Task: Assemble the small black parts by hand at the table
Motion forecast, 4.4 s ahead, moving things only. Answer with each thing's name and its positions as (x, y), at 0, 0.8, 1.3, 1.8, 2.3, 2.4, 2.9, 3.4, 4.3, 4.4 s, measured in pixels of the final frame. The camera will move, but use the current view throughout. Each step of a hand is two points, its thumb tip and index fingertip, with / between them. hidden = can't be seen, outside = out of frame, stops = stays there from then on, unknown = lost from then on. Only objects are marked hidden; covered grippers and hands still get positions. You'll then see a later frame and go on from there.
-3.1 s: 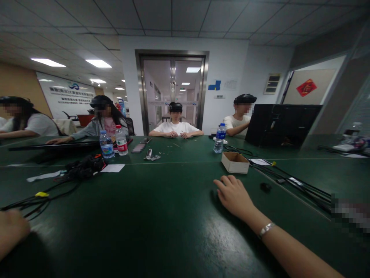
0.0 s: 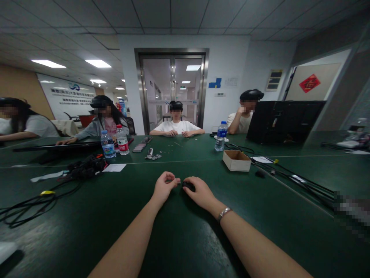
left hand: (180, 179)/(175, 178) (182, 181)/(179, 181) (181, 182)/(181, 181) (183, 184)/(182, 182) (182, 182)/(179, 181) (182, 182)/(179, 182) (183, 183)/(181, 182) (182, 180)/(180, 178) stops

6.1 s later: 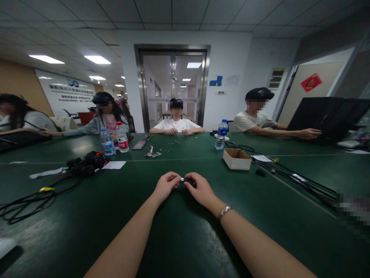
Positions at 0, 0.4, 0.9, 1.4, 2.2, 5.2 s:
left hand: (182, 177)/(181, 179) (182, 180)/(181, 175) (183, 181)/(182, 180) (182, 176)/(181, 182) (183, 179)/(183, 182) (172, 177)/(172, 177)

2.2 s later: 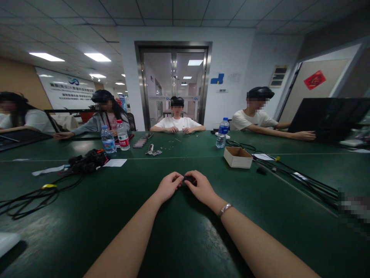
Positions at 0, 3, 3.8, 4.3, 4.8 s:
left hand: (184, 177)/(184, 180) (173, 174)/(173, 175) (181, 178)/(183, 182) (181, 177)/(181, 183) (179, 178)/(180, 178)

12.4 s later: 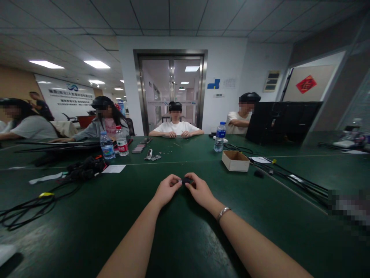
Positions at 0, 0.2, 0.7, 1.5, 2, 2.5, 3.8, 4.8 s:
left hand: (182, 183)/(181, 181) (179, 178)/(180, 187) (180, 177)/(179, 189) (182, 180)/(181, 186) (180, 178)/(180, 188) (180, 177)/(179, 189) (181, 178)/(181, 182) (181, 178)/(181, 187)

